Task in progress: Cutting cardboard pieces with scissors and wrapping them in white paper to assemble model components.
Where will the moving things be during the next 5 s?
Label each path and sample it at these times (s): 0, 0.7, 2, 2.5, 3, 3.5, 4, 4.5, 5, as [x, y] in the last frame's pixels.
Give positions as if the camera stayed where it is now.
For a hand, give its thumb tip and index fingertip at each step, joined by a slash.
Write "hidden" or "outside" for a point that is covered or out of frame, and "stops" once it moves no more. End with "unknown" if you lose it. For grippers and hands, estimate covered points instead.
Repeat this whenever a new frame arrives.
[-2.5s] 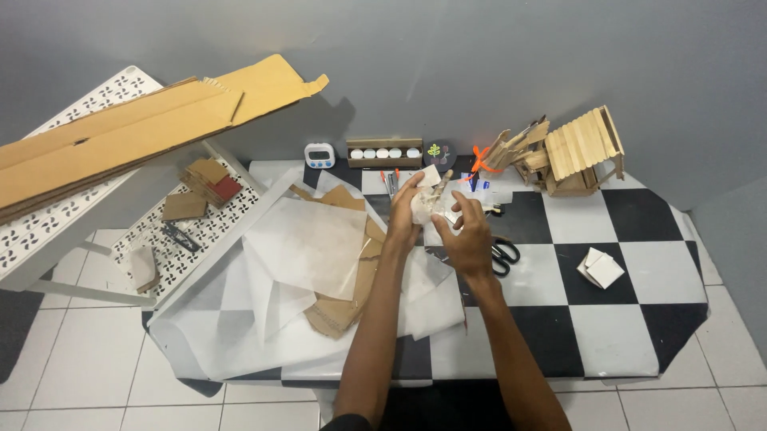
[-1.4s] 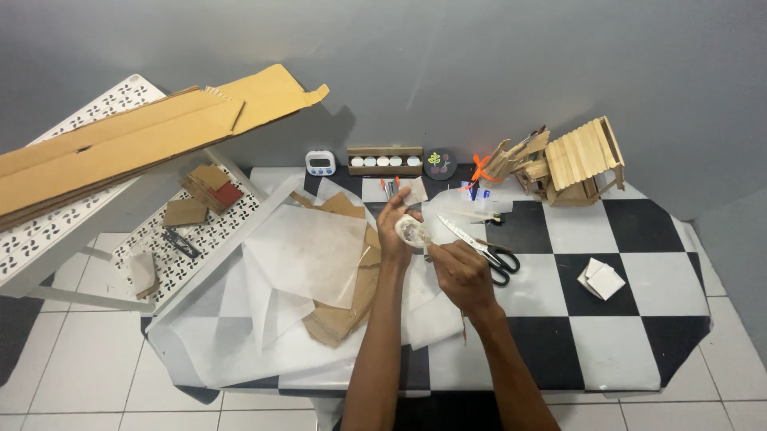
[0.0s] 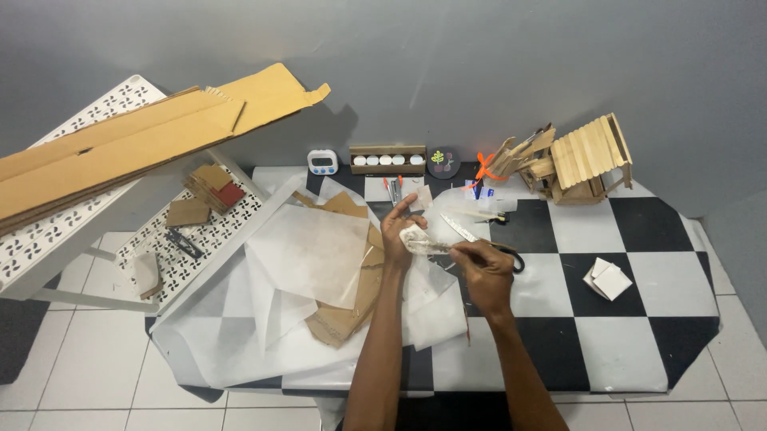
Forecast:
small white glue jar: [415, 238] [414, 243] [418, 245] [418, 243] [413, 241] [415, 243] [436, 251] [448, 260] [448, 260]
wooden glue stick applicator: [440, 247] [434, 254] [429, 259] [431, 260] [438, 257] [445, 256] [465, 249] [482, 248] [495, 220]
small cardboard square wrapped in white paper: [421, 196] [420, 200] [425, 201] [425, 201] [424, 199] [427, 200] [420, 214] [420, 219] [406, 104]
left hand: [411, 224]/[415, 196] [411, 227]/[416, 198] [414, 228]/[418, 197] [413, 227]/[419, 195] [411, 225]/[418, 194] [413, 227]/[419, 195] [424, 236]/[413, 211] [428, 246]/[421, 219] [407, 116]/[408, 99]
right hand: [451, 247]/[450, 248] [441, 258]/[440, 255] [431, 264]/[427, 270] [434, 271]/[428, 280] [450, 263]/[447, 271] [465, 262]/[463, 259] [473, 259]/[471, 254] [490, 259]/[489, 257] [506, 231]/[500, 229]

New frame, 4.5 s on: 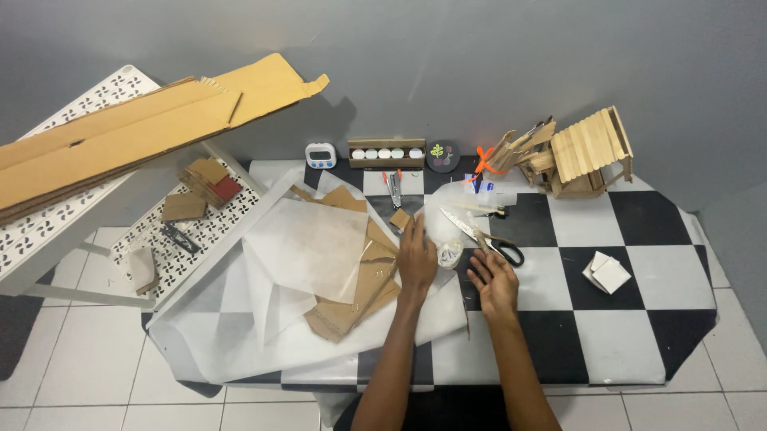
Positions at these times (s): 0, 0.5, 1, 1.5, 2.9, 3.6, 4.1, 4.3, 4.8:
wooden glue stick applicator: [482, 243] [496, 215] [478, 215] [467, 219] [469, 222] [464, 225] [463, 227] stops
small cardboard square wrapped in white paper: [421, 214] [407, 97] [422, 201] [421, 210] [419, 214] stops
left hand: [428, 241]/[421, 214] [408, 109]/[409, 92] [426, 209]/[414, 199] [433, 218]/[424, 212] [427, 224]/[423, 221] [421, 220]/[396, 218] [426, 223]/[412, 213] stops
right hand: [490, 254]/[489, 252] [507, 226]/[501, 224] [494, 227]/[494, 217] [481, 230]/[481, 221] [482, 232]/[483, 223] [480, 233]/[479, 225] stops

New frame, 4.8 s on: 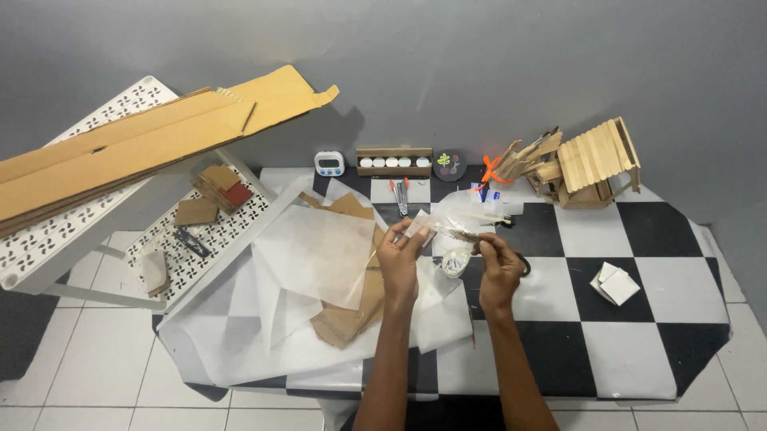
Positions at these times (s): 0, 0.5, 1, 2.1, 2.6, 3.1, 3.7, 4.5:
small cardboard square wrapped in white paper: [422, 225] [415, 226] [414, 225] [410, 224] [410, 232] [420, 239] [429, 248] [426, 246]
left hand: [426, 231]/[414, 221] [420, 229]/[407, 224] [419, 228]/[406, 227] [421, 229]/[407, 230] [421, 234]/[409, 225] [424, 240]/[414, 229] [431, 246]/[421, 236] [426, 245]/[415, 236]

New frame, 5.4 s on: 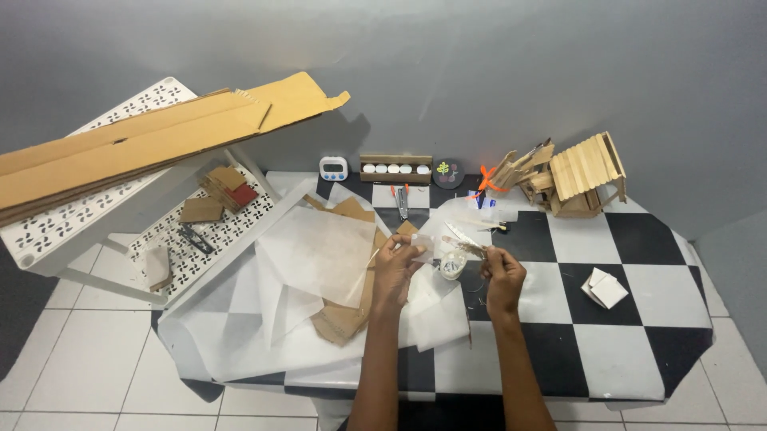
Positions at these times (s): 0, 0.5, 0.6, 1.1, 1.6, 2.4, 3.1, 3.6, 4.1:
wooden glue stick applicator: [472, 249] [475, 248] [470, 251] [475, 259] [457, 261] stops
small cardboard square wrapped in white paper: [422, 248] [422, 252] [423, 253] [418, 253] [406, 254] [425, 245] [430, 251] [421, 238] [423, 228]
left hand: [422, 247]/[410, 238] [424, 253]/[410, 244] [425, 254]/[412, 246] [418, 255]/[401, 246] [408, 255]/[403, 250] [427, 250]/[430, 242] [425, 259]/[429, 246] [445, 278]/[421, 234] [457, 274]/[434, 225]
right hand: [491, 249]/[481, 256] [495, 248]/[486, 260] [486, 248]/[478, 261] [495, 251]/[490, 260] [460, 259]/[464, 263] [460, 255]/[464, 257] [462, 253]/[465, 253] [465, 254]/[468, 254] [461, 260]/[461, 259]

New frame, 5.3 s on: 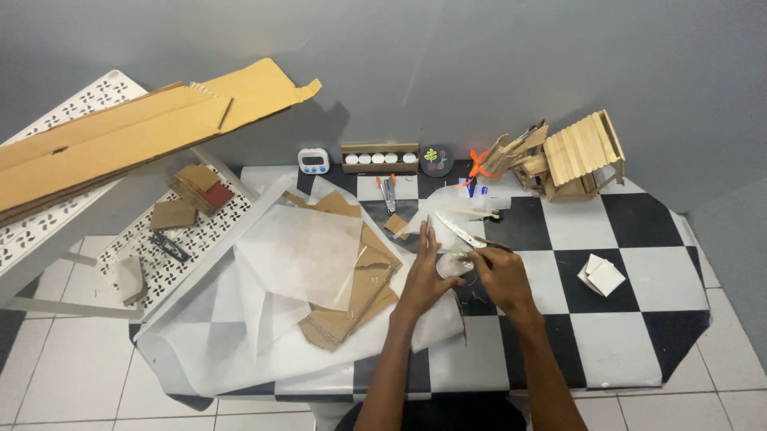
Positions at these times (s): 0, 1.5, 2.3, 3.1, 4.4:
wooden glue stick applicator: [465, 256] [484, 247] [472, 254] [472, 237] [467, 235]
small cardboard square wrapped in white paper: [419, 223] [425, 247] [421, 245] [416, 237] [420, 247]
left hand: [464, 284]/[431, 226] [427, 258]/[410, 250] [424, 251]/[401, 242] [417, 240]/[396, 232] [425, 252]/[418, 241]
right hand: [471, 252]/[470, 255] [509, 253]/[504, 245] [490, 258]/[489, 252] [489, 246]/[490, 239] [484, 242]/[484, 235]

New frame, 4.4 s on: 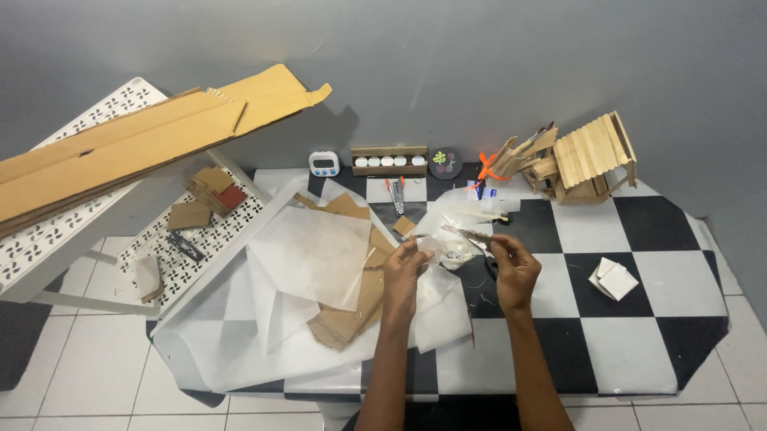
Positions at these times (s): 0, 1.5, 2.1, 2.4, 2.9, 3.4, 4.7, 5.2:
wooden glue stick applicator: [475, 236] [472, 236] [461, 257] [459, 260] [457, 260] [456, 259] [470, 249] [470, 249]
small cardboard square wrapped in white paper: [428, 248] [421, 253] [423, 249] [415, 246] [414, 245] [414, 248] [405, 244] [405, 248]
left hand: [432, 253]/[426, 242] [433, 254]/[433, 248] [423, 250]/[409, 241] [415, 248]/[401, 238] [413, 248]/[397, 238] [414, 251]/[398, 239] stops
right hand: [492, 243]/[492, 236] [490, 241]/[489, 235] [481, 254]/[479, 250] [481, 256]/[478, 253] [476, 256]/[473, 252] [476, 256]/[472, 253] [511, 234]/[512, 240] [468, 231]/[465, 220]

